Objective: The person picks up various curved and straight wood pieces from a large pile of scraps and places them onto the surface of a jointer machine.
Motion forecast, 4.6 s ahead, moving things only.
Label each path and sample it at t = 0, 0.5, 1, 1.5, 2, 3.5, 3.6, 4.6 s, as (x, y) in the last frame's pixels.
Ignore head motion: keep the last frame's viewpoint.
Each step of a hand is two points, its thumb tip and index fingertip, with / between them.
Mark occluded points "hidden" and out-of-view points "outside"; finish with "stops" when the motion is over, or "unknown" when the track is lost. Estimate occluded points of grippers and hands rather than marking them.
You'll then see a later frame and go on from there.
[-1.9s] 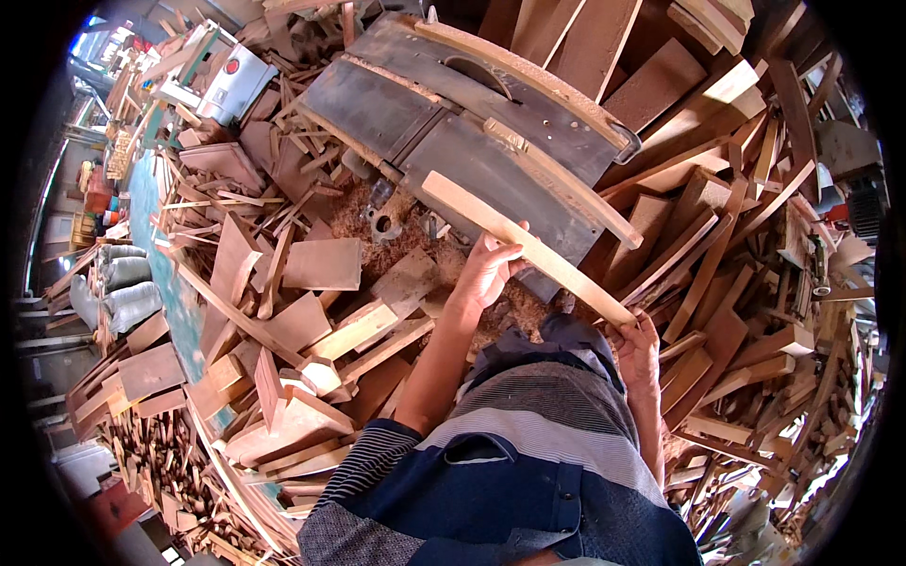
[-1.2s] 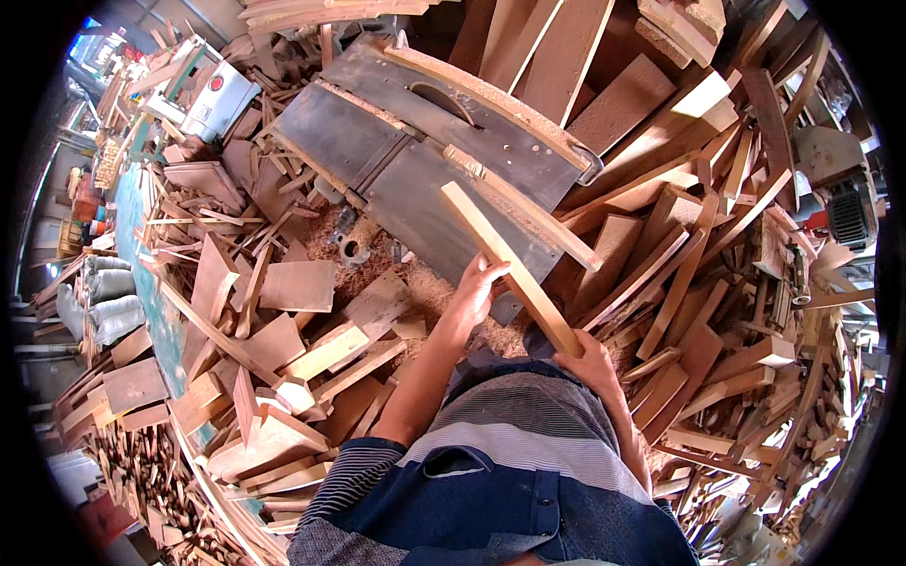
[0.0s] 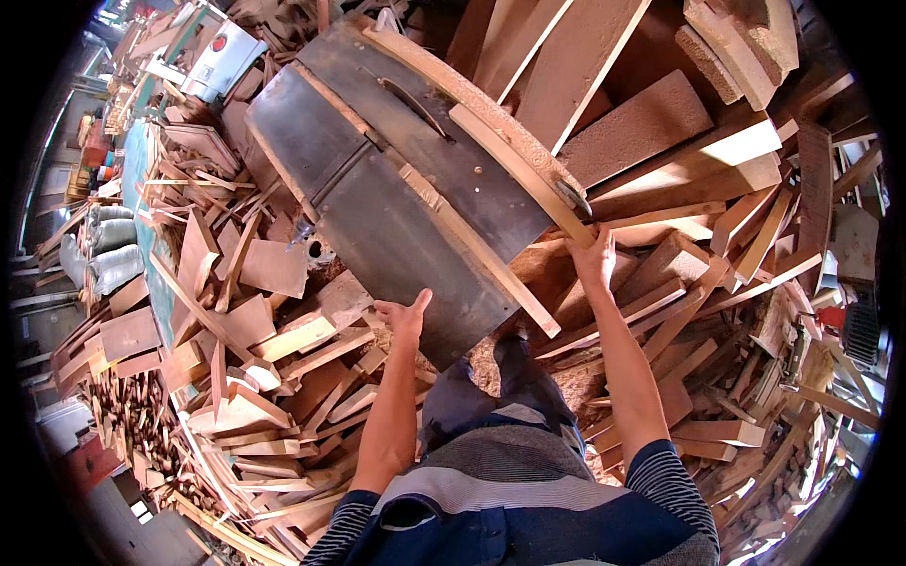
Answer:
narrow straight pale wood strip: (521, 170) (510, 168) (506, 163) (511, 171) (509, 169) (490, 160) (491, 158) (643, 294)
right hand: (568, 241)/(596, 218) (556, 230)/(607, 208) (554, 228)/(602, 204) (571, 323)/(590, 311) (569, 238)/(588, 230) (550, 220)/(565, 226) (551, 220)/(565, 226) (612, 429)/(609, 403)

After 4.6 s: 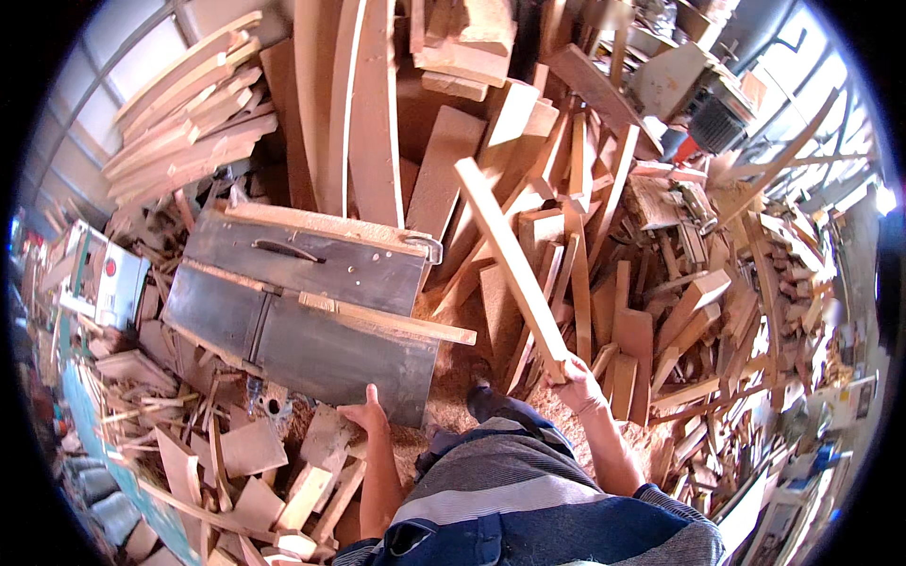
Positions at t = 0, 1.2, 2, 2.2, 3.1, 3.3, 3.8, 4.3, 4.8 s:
narrow straight pale wood strip: (512, 266) (459, 47) hidden hidden hidden hidden hidden hidden hidden
wide reddish-brown tapered board: (633, 354) (633, 354) (633, 354) (633, 354) (633, 354) (633, 353) (625, 356) (631, 364) (632, 383)
left hand: (371, 384)/(337, 407) (380, 445)/(380, 450) (402, 485)/(396, 489) (401, 476)/(392, 479) (477, 449)/(468, 448) (496, 450)/(487, 448) (493, 446)/(481, 439) (486, 438)/(475, 431) (485, 436)/(474, 429)
right hand: (568, 363)/(553, 352) (478, 81)/(474, 89) (572, 480)/(574, 486) (550, 510)/(553, 516) (616, 373)/(622, 367) (623, 336)/(629, 323) (630, 328)/(630, 321) (641, 349)/(642, 338) (650, 371)/(649, 359)

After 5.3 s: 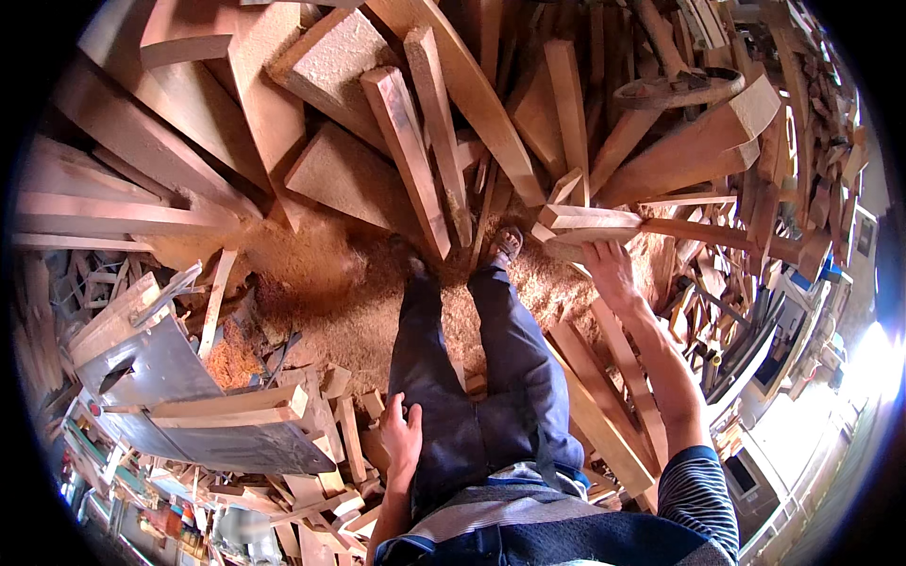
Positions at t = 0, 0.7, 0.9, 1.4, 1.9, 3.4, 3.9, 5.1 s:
wide reddish-brown tapered board: (589, 245) (562, 241) (596, 249) (684, 306) (683, 330) (479, 340) (517, 387) (601, 421)
left hand: (417, 407)/(403, 396) (420, 399)/(404, 387) (428, 393)/(412, 380) (463, 358)/(447, 336) (520, 354)/(490, 303) (434, 360)/(440, 333) (490, 388)/(509, 372) (456, 370)/(441, 338)
right hand: (595, 261)/(589, 243) (551, 252)/(550, 240) (596, 282)/(594, 263) (725, 379)/(744, 364) (777, 437)/(806, 406) (613, 431)/(616, 411) (615, 494)/(636, 469) (622, 470)/(629, 465)

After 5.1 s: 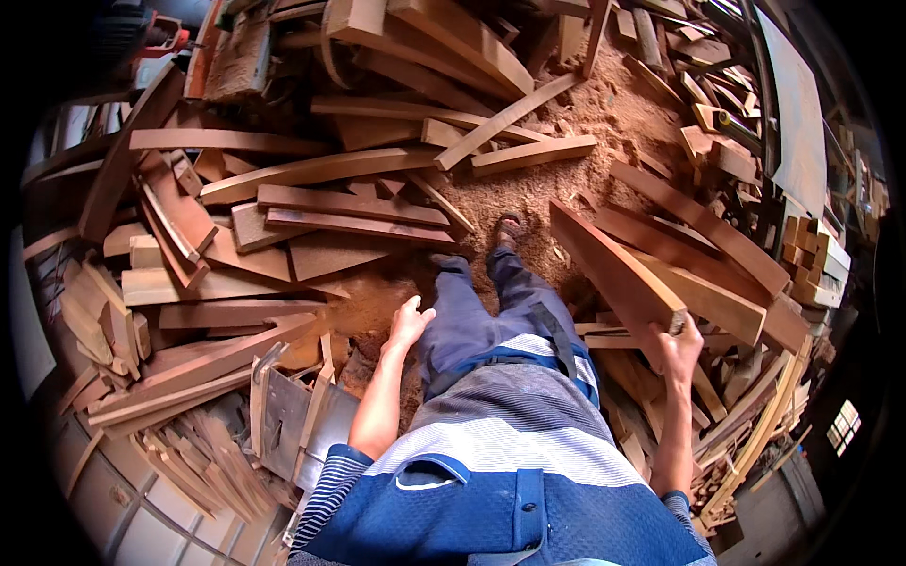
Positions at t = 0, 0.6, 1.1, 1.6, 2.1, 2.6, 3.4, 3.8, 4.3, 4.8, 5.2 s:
wide reddish-brown tapered board: (620, 280) (651, 276) (650, 269) (665, 274) stops
long narrow curved wood strip: (507, 119) (507, 119) (507, 119) (507, 119) (507, 119) (514, 129) (582, 187) (605, 260) (602, 260) (627, 249) (628, 247)
pale slightly curved flat plank: (447, 136) (447, 136) (447, 136) (447, 136) (447, 136) (447, 136) (449, 152) (422, 196) (390, 254) (413, 284) (443, 259)
left hand: (433, 312)/(417, 297) (430, 323)/(412, 312) (420, 312)/(403, 300) (409, 304)/(398, 292) (431, 326)/(424, 322) (425, 221)/(416, 217) (428, 172)/(419, 169) (395, 240)/(387, 227) (374, 324)/(375, 320) (373, 333)/(363, 323) (357, 345)/(356, 330)
right hand: (658, 323)/(671, 312) (718, 303)/(736, 297) (714, 314)/(722, 316) (585, 306)/(594, 304) (455, 179)/(457, 188) (476, 163)/(477, 168) (604, 243)/(593, 245) (647, 350)/(638, 346) (651, 285)/(650, 293) (690, 284)/(702, 278) (697, 282)/(707, 271)

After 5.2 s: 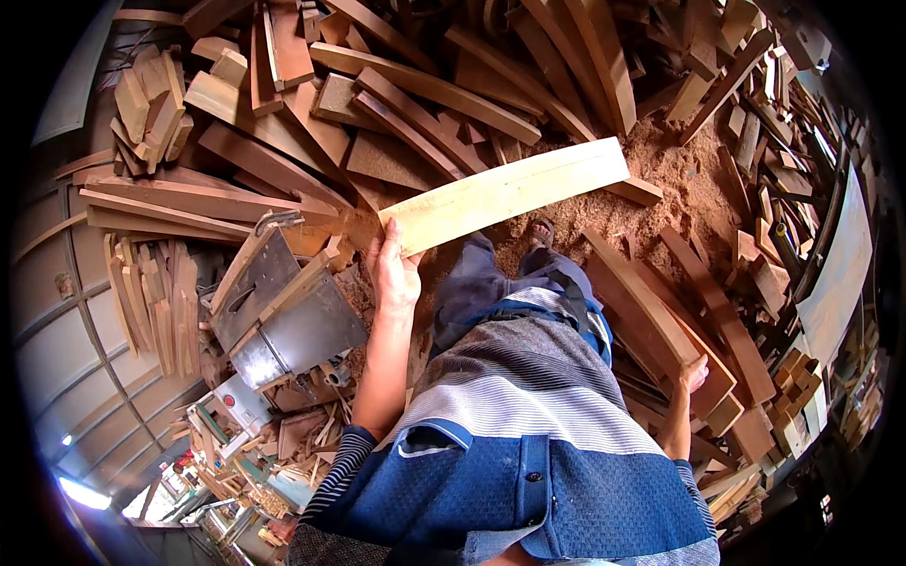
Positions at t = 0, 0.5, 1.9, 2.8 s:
long narrow curved wood strip: (646, 299) (616, 294) hidden hidden
pale slightly curved flat plank: (504, 194) (486, 237) (341, 326) (341, 326)
left hand: (391, 222)/(395, 211) (359, 270)/(373, 256) (413, 376)/(421, 376) (408, 366)/(411, 366)
right hand: (691, 359)/(704, 354) (654, 236)/(643, 232) (492, 287)/(489, 286) (477, 285)/(468, 272)

